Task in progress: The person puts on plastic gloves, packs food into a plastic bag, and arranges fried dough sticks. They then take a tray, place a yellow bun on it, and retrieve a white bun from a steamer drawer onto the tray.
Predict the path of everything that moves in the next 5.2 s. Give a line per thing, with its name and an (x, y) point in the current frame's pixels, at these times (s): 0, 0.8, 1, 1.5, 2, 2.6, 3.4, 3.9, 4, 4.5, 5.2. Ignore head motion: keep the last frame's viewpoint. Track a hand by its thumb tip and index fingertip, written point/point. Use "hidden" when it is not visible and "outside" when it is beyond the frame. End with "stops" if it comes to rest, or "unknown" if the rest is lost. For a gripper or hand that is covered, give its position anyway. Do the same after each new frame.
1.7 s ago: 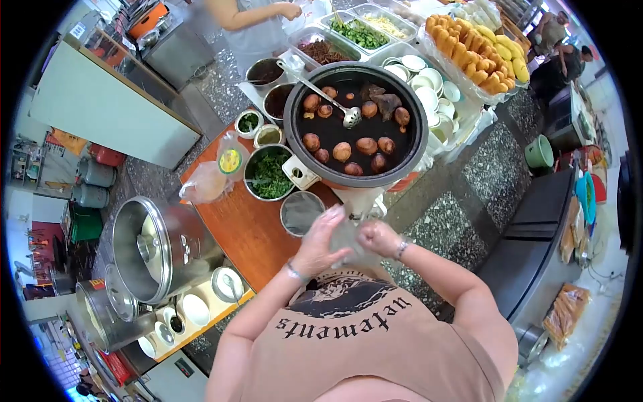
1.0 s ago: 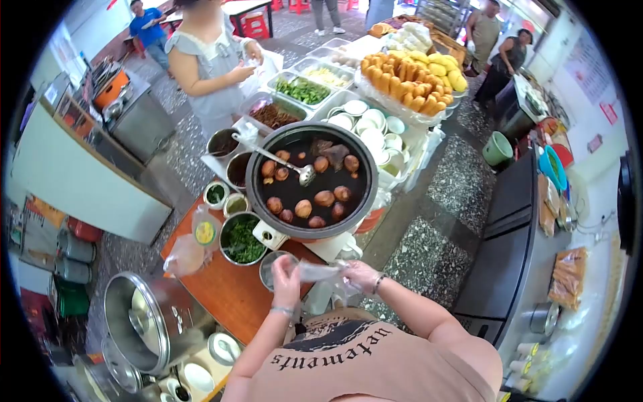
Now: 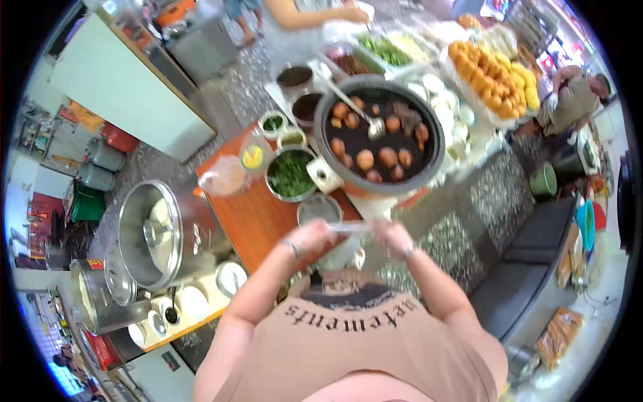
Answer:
left hand: (335, 233)/(333, 237) (317, 232)/(307, 219) (320, 233)/(313, 222) (325, 229)/(318, 218) (337, 243)/(347, 232) (337, 240)/(350, 237) (240, 195)/(267, 190) (238, 191)/(259, 189) (254, 198)/(273, 194) (348, 259)/(352, 242) (351, 257)/(351, 257)
right hand: (377, 228)/(371, 226) (345, 201)/(342, 199) (347, 206)/(345, 205) (357, 210)/(356, 203) (320, 241)/(316, 256) (288, 273)/(289, 253) (270, 262)/(274, 258) (282, 279)/(287, 274) (292, 282)/(294, 271) (294, 226)/(294, 202) (358, 165)/(333, 159)

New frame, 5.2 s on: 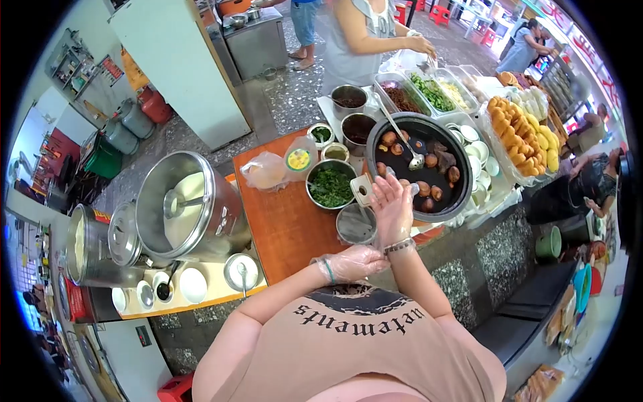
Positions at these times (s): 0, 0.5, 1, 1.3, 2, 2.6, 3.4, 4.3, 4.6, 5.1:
left hand: (386, 264)/(383, 266) (349, 219)/(346, 240) (334, 207)/(361, 205) (300, 192)/(319, 184) (295, 193)/(312, 189) (295, 196)/(314, 199) (366, 245)/(363, 213) (362, 245)/(361, 216) (361, 235)/(357, 208) (361, 237)/(347, 205)
right hand: (409, 185)/(387, 176) (370, 208)/(344, 209) (350, 216)/(321, 223) (315, 252)/(307, 257) (311, 262)/(319, 275) (317, 266)/(323, 275) (338, 262)/(351, 211) (335, 262)/(335, 223) (353, 240)/(364, 203) (341, 250)/(354, 208)

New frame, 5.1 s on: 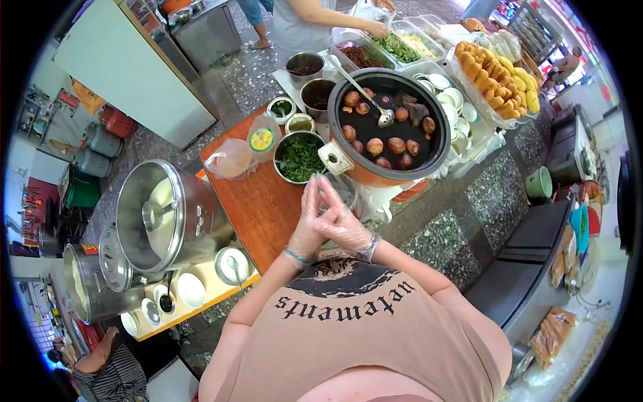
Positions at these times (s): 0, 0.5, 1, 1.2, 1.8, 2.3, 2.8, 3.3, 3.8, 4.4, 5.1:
stack of clear plastic bags: (332, 63) (332, 63) (332, 63) (332, 63) (332, 63) (332, 63) (318, 56) (323, 60) (329, 58) (297, 39) (258, 163)
left hand: (335, 210)/(315, 178) (344, 220)/(343, 193) (342, 220)/(347, 207) (343, 222)/(348, 206) (339, 208)/(353, 199) (294, 196)/(302, 188) (249, 214)/(254, 212) (259, 225)/(264, 222) (260, 220)/(266, 218) (257, 217)/(263, 213) (249, 163)/(254, 151)
right hand: (315, 229)/(322, 181) (319, 222)/(311, 199) (326, 221)/(319, 205) (325, 218)/(319, 201) (335, 214)/(336, 233) (317, 148)/(318, 156) (313, 69)/(320, 69) (319, 69)/(326, 70) (331, 75)/(333, 72) (302, 57)/(305, 45) (311, 154)/(293, 159)

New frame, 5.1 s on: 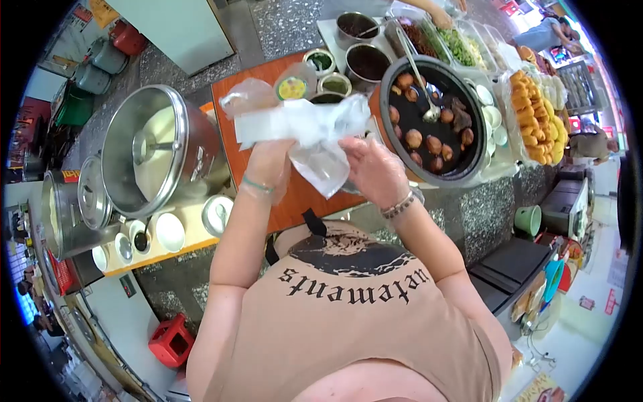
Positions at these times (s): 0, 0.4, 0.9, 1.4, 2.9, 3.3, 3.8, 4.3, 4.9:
stack of clear plastic bags: (306, 129) (344, 155) (389, 224) (394, 231) (372, 194) (391, 186) stops
left hand: (294, 124)/(299, 110) (314, 170)/(318, 166) (379, 258)/(380, 230) (401, 237)/(391, 234) (344, 182)/(343, 185) (307, 150)/(303, 148) (316, 146)/(315, 143) (329, 178)/(323, 178) (384, 178)/(397, 192)
right hand: (371, 138)/(345, 135) (379, 155)/(378, 154) (400, 216)/(395, 218) (395, 242)/(396, 218) (379, 171)/(376, 169) (373, 190)/(378, 180) (371, 186)/(384, 174) (376, 191)/(387, 181) (373, 180)/(366, 210)

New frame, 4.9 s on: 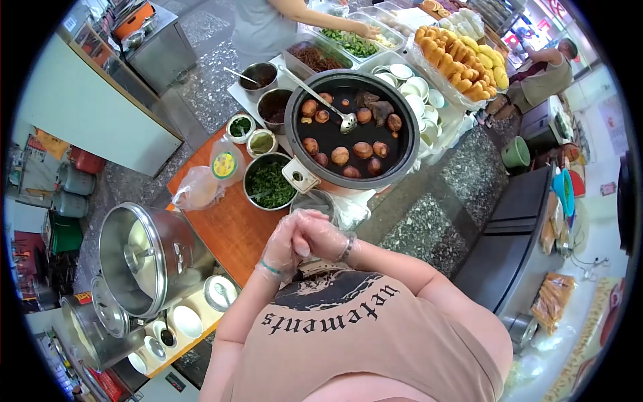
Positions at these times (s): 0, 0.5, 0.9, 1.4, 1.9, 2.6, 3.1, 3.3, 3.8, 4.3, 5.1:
left hand: (296, 214)/(320, 218) (300, 222)/(314, 216) (314, 253)/(318, 236) (302, 244)/(313, 252) (268, 218)/(292, 215) (292, 218)/(280, 197) (310, 236)/(305, 210) (309, 233)/(292, 207) (306, 231)/(302, 215) (295, 228)/(299, 215) (334, 225)/(347, 229)
right hand: (296, 218)/(304, 245) (302, 228)/(297, 235) (288, 253)/(285, 248) (295, 242)/(279, 245) (295, 233)/(292, 200) (285, 259)/(282, 209) (293, 265)/(278, 229) (296, 262)/(282, 224) (300, 248)/(290, 217) (293, 251)/(288, 246) (344, 216)/(359, 244)

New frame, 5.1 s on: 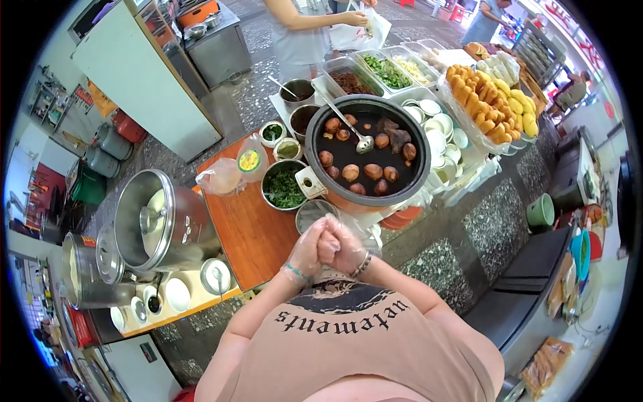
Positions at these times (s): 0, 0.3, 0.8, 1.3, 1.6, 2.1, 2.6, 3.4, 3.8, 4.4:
left hand: (320, 223)/(332, 230) (291, 238)/(297, 239) (246, 254)/(253, 264) (220, 254)/(224, 271) (214, 254)/(224, 267) (213, 252)/(223, 267) (212, 252)/(225, 253) (176, 227)/(178, 218) (183, 228)/(185, 221) (218, 235)/(228, 233)
right hand: (329, 215)/(337, 243) (299, 242)/(296, 248) (245, 268)/(241, 257) (218, 264)/(219, 263) (215, 258)/(216, 263) (214, 259)/(217, 267) (215, 252)/(212, 254) (195, 283)/(198, 287) (191, 288)/(196, 290) (192, 289)/(193, 286)

